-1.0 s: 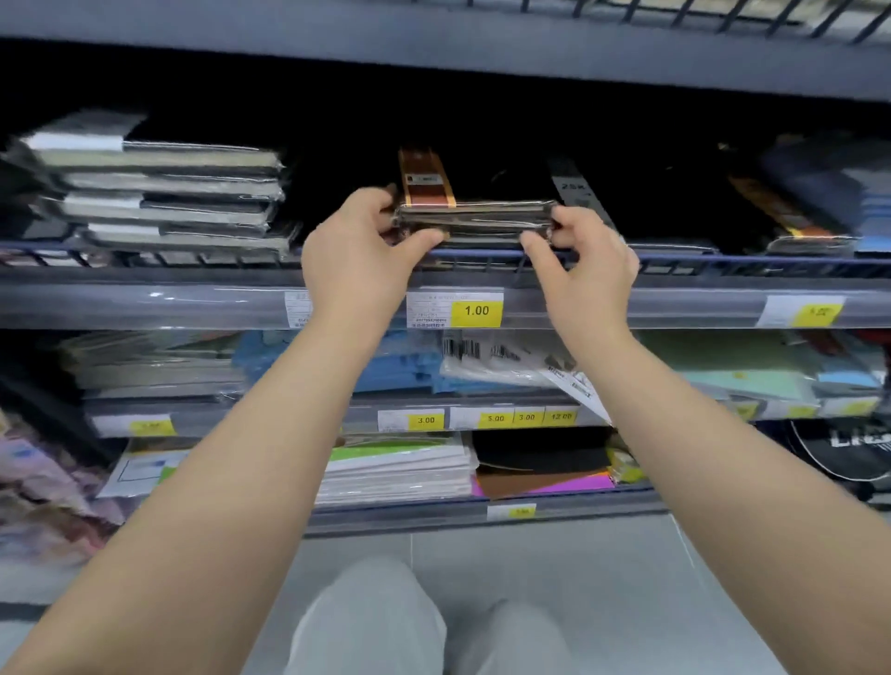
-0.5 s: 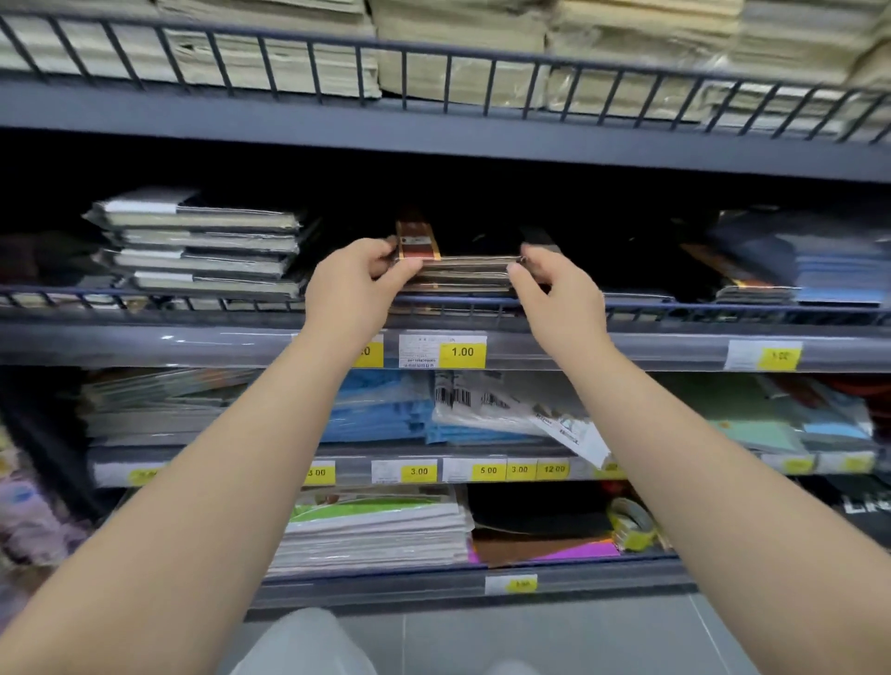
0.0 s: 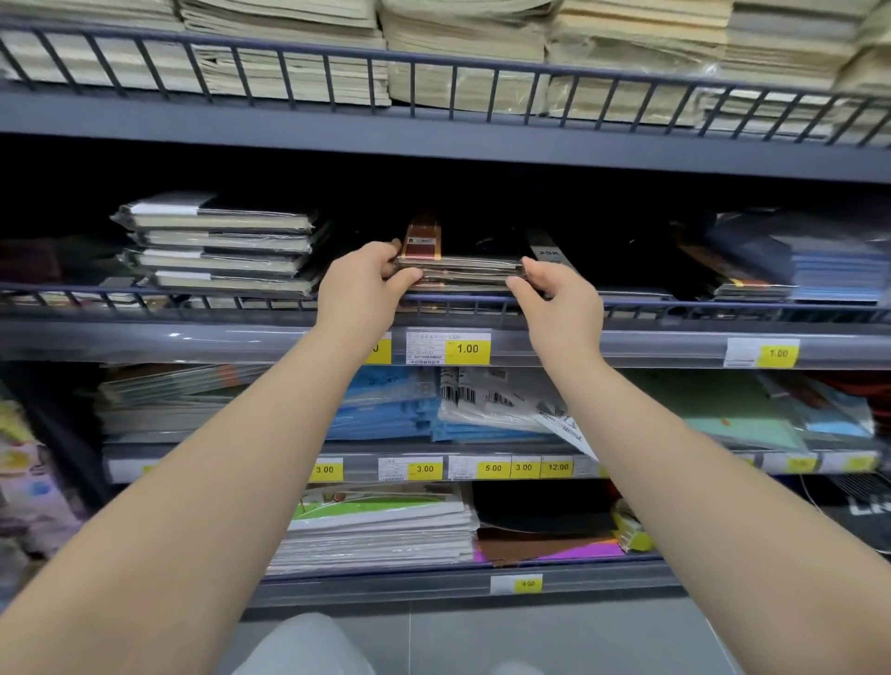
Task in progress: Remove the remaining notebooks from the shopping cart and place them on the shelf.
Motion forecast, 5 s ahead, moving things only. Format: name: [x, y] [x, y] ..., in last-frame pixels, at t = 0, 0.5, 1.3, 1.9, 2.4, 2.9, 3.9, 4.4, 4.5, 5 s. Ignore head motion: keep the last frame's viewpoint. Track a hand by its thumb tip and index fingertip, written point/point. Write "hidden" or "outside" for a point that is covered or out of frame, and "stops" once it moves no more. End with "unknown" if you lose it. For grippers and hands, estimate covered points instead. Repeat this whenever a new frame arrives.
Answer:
stack of black notebooks with white bands: [223, 245] [223, 245] [223, 245] [238, 244] [220, 244] [226, 243] [244, 239] stops
left hand: [416, 263]/[391, 239] [279, 344]/[264, 300] [208, 325]/[197, 282] [178, 251]/[149, 237] [190, 257]/[160, 247] [160, 229]/[159, 230] [170, 293]/[150, 242] [168, 302]/[161, 257] [175, 291]/[156, 245] [200, 280]/[168, 287]
right hand: [513, 277]/[522, 258] [337, 339]/[328, 291] [278, 323]/[292, 280] [293, 260]/[334, 216] [270, 261]/[301, 237] [283, 253]/[309, 226] [304, 284]/[336, 246] [303, 304]/[332, 264] [304, 290]/[339, 255] [304, 286]/[343, 269]

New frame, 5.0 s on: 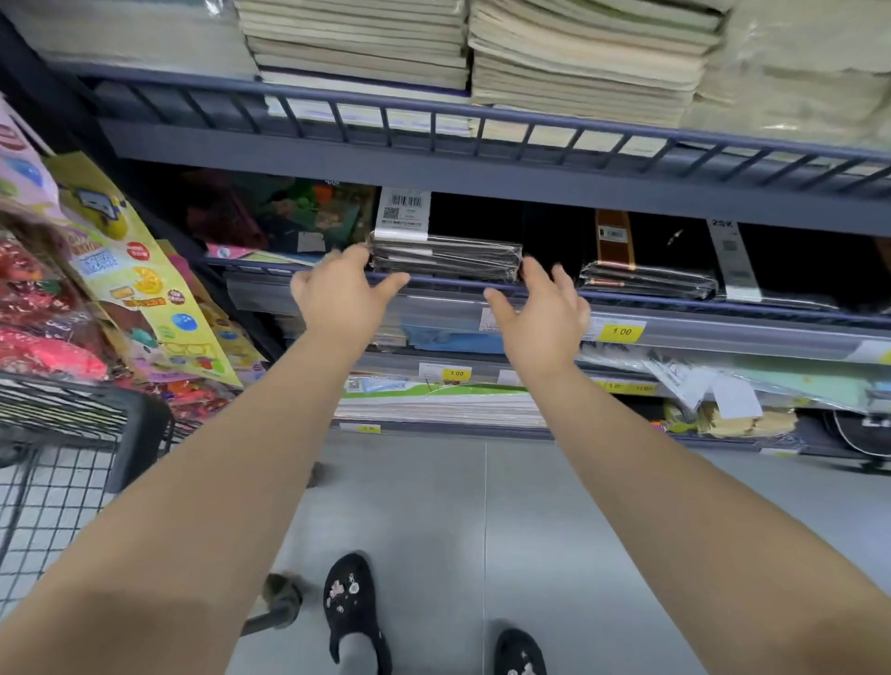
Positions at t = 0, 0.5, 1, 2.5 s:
left hand: [403, 266]/[363, 258] [408, 275]/[364, 253] [431, 335]/[407, 275] [407, 304]/[367, 233]
right hand: [500, 286]/[528, 258] [498, 283]/[524, 264] [463, 350]/[497, 289] [502, 268]/[525, 243]

